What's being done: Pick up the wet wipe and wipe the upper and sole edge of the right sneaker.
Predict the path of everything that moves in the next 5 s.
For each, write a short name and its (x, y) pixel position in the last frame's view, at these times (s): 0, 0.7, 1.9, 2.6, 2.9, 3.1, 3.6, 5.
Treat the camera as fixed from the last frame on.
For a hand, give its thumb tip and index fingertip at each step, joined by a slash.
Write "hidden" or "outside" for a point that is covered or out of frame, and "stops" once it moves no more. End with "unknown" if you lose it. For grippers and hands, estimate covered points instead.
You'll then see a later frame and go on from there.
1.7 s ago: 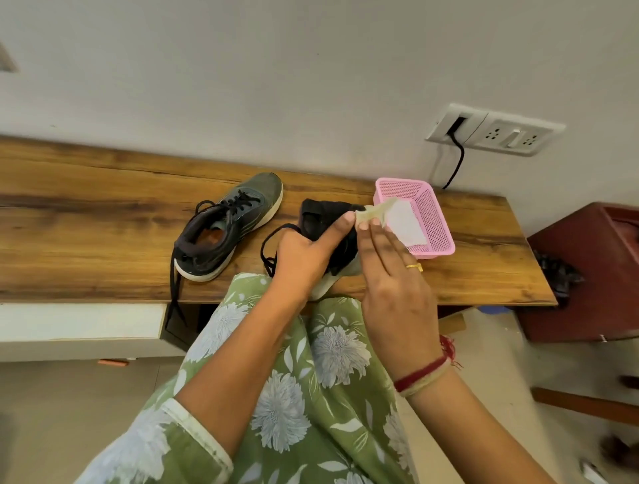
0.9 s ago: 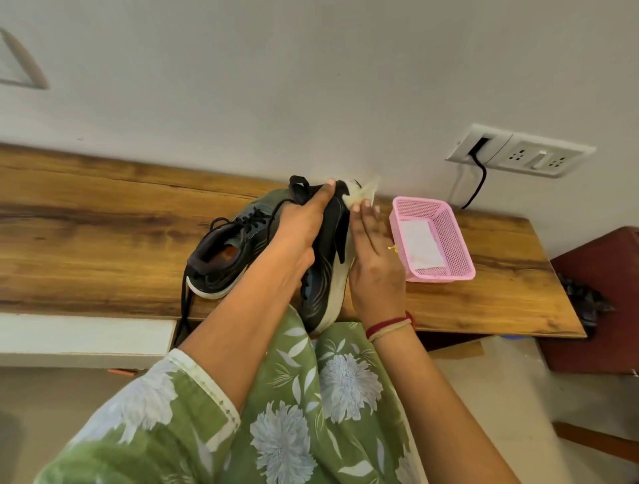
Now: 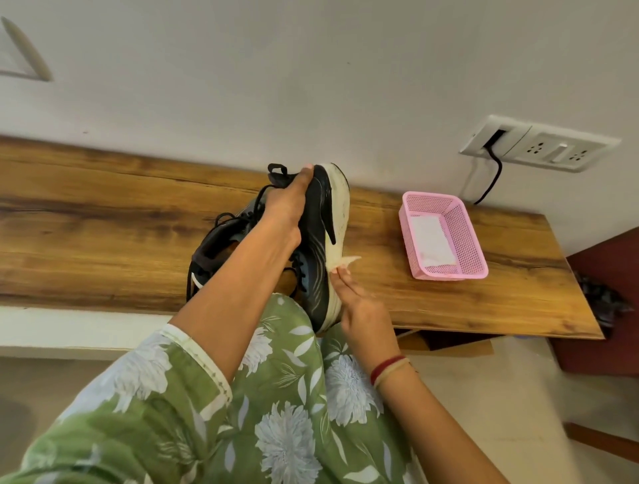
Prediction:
black and grey sneaker with white sole: (318, 245) (317, 243) (310, 245) (312, 245) (316, 246) (316, 247) (310, 245) (344, 284)
crumpled white wet wipe: (341, 263) (338, 270) (336, 248) (333, 242) (336, 265) (373, 267) (332, 240) (390, 322)
left hand: (312, 163)/(312, 184) (308, 161)/(307, 181) (298, 167)/(297, 187) (301, 168)/(296, 189) (304, 168)/(302, 187) (304, 168)/(303, 189) (300, 168)/(299, 185) (372, 278)/(355, 272)
right hand: (349, 307)/(330, 272) (354, 285)/(336, 259) (337, 293)/(327, 254) (339, 284)/(328, 253) (353, 299)/(330, 278) (380, 268)/(371, 243) (340, 287)/(325, 255) (398, 324)/(402, 303)

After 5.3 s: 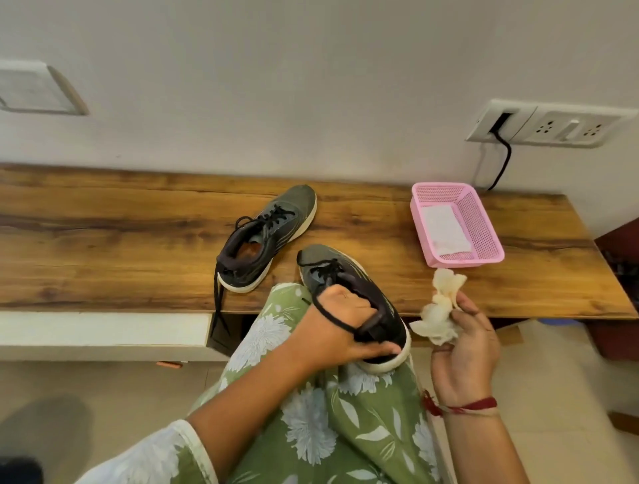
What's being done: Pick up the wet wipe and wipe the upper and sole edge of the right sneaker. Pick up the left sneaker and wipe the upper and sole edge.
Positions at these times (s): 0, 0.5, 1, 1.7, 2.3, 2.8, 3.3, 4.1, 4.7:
black and grey sneaker with white sole: (357, 296) (341, 279) (349, 232) (373, 221) (375, 216) stops
black and grey sneaker with white sole: (267, 237) (267, 237) (267, 237) (267, 237) (267, 237) (274, 227) (274, 228) (304, 252) (316, 260)
crumpled white wet wipe: (439, 308) (436, 310) (416, 297) (407, 275) (386, 277) (344, 274) (343, 272) (363, 239) (358, 256)
left hand: (403, 338)/(374, 330) (386, 339)/(379, 333) (354, 287)/(360, 281) (363, 273)/(373, 267) (360, 268)/(369, 234) (270, 242)/(258, 228) (279, 242)/(268, 231) (298, 216)/(302, 218) (316, 241)/(324, 221)
right hand: (449, 311)/(458, 293) (443, 315)/(449, 291) (431, 310)/(426, 282) (413, 280)/(404, 259) (401, 277)/(387, 259) (338, 273)/(346, 262) (347, 274)/(347, 260) (357, 239)/(363, 227) (355, 256)/(356, 246)

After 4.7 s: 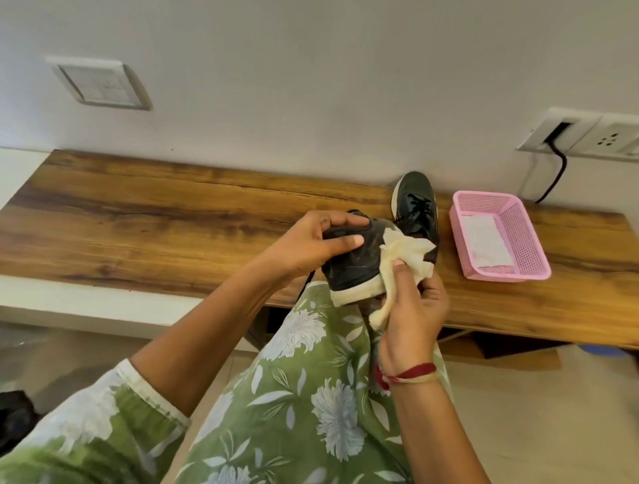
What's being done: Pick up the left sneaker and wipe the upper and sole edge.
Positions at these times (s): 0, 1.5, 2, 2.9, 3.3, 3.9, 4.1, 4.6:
black and grey sneaker with white sole: (356, 259) (360, 288) (367, 285) (365, 281) (366, 294) (370, 295) (365, 283) (355, 299)
crumpled white wet wipe: (401, 258) (388, 297) (372, 314) (354, 301) (409, 276) (380, 299) (349, 323) (377, 264)
left hand: (360, 240)/(368, 222) (347, 281)/(361, 298) (356, 286)/(366, 309) (336, 278)/(355, 295) (339, 276)/(359, 289) (352, 277)/(370, 292) (339, 272)/(351, 283) (325, 269)/(337, 289)
right hand: (398, 259)/(400, 249) (397, 301)/(383, 279) (386, 314)/(367, 298) (366, 334)/(356, 304) (408, 290)/(394, 278) (394, 302)/(383, 280) (364, 333)/(346, 311) (379, 268)/(371, 278)

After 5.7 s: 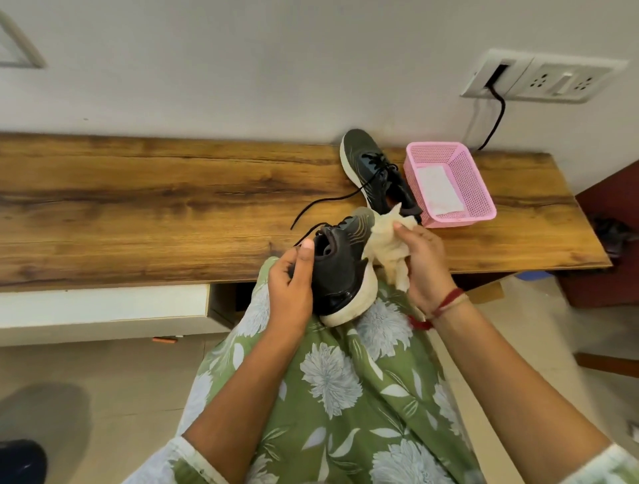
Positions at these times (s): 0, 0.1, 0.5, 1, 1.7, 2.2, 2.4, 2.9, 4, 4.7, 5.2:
black and grey sneaker with white sole: (342, 266) (344, 268) (344, 265) (341, 258) stops
crumpled white wet wipe: (387, 237) (370, 228) (357, 271) (342, 241) (345, 272) (344, 275) (367, 218) (342, 236) (336, 274) (340, 244) (341, 240)
left hand: (311, 239)/(318, 271) (311, 242)/(320, 271) (342, 229)/(334, 254) (339, 249)/(344, 249) (322, 237)/(333, 254) (321, 233)/(330, 254) (324, 235)/(328, 253) (319, 237)/(331, 249) (319, 236)/(329, 251) stops
right hand: (391, 225)/(383, 229) (374, 230)/(367, 239) (358, 274)/(346, 269) (354, 246)/(340, 234) (356, 282)/(342, 270) (357, 280)/(339, 271) (369, 218)/(361, 217) (349, 236)/(336, 230) (350, 276)/(333, 262) (354, 254)/(339, 242) (352, 244)/(339, 234)

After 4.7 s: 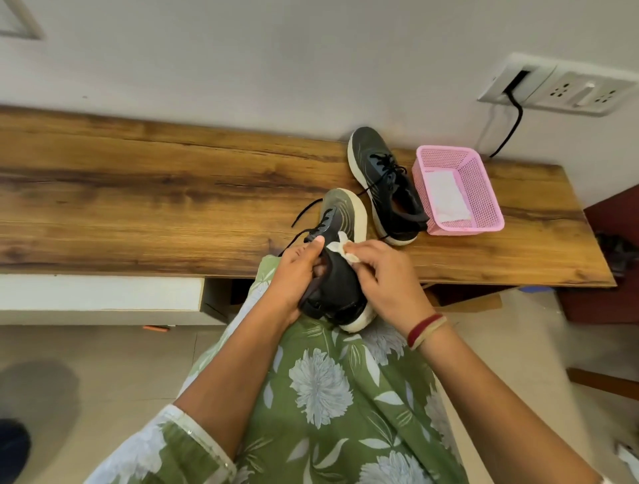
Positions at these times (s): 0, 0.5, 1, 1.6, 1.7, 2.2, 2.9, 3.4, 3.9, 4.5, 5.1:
black and grey sneaker with white sole: (336, 261) (338, 261) (340, 261) (339, 257) (339, 256) (330, 248) (309, 247) (309, 253) (307, 259) (309, 262) (308, 255)
crumpled white wet wipe: (342, 248) (344, 244) (351, 238) (348, 278) (359, 278) (364, 221) (356, 195) (311, 295) (315, 243) (317, 249) (317, 265)
left hand: (322, 237)/(325, 258) (323, 237)/(329, 260) (322, 239)/(326, 259) (323, 241)/(332, 262) (322, 241)/(334, 260) (308, 234)/(319, 251) (284, 234)/(296, 252) (288, 242)/(305, 256) (288, 241)/(305, 252) (292, 244)/(300, 260) (293, 240)/(305, 256)
right hand: (357, 260)/(342, 246) (355, 250)/(343, 238) (365, 242)/(352, 233) (358, 278)/(346, 269) (367, 273)/(356, 275) (373, 211)/(366, 202) (358, 202)/(360, 183) (339, 302)/(311, 284) (330, 254)/(316, 239) (328, 261)/(314, 253) (337, 274)/(320, 258)

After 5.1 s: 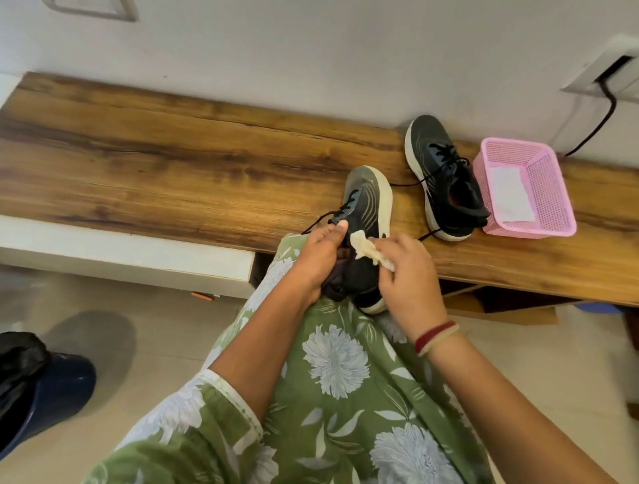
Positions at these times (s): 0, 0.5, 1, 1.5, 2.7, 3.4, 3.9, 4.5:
crumpled white wet wipe: (368, 248) (402, 200) (363, 241) (348, 225) (353, 250) (389, 192) (372, 229) (384, 237)
left hand: (347, 222)/(357, 238) (349, 221)/(350, 241) (344, 221)/(357, 236) (341, 231)/(358, 233) (343, 219)/(354, 237) (367, 231)/(371, 233) (361, 236)/(370, 232) (337, 239)/(339, 194)
right hand: (388, 259)/(372, 242) (415, 208)/(404, 182) (385, 263)/(360, 247) (368, 241)/(347, 235) (368, 244)/(358, 251) (408, 200)/(390, 186) (386, 252)/(367, 230) (394, 248)/(374, 231)

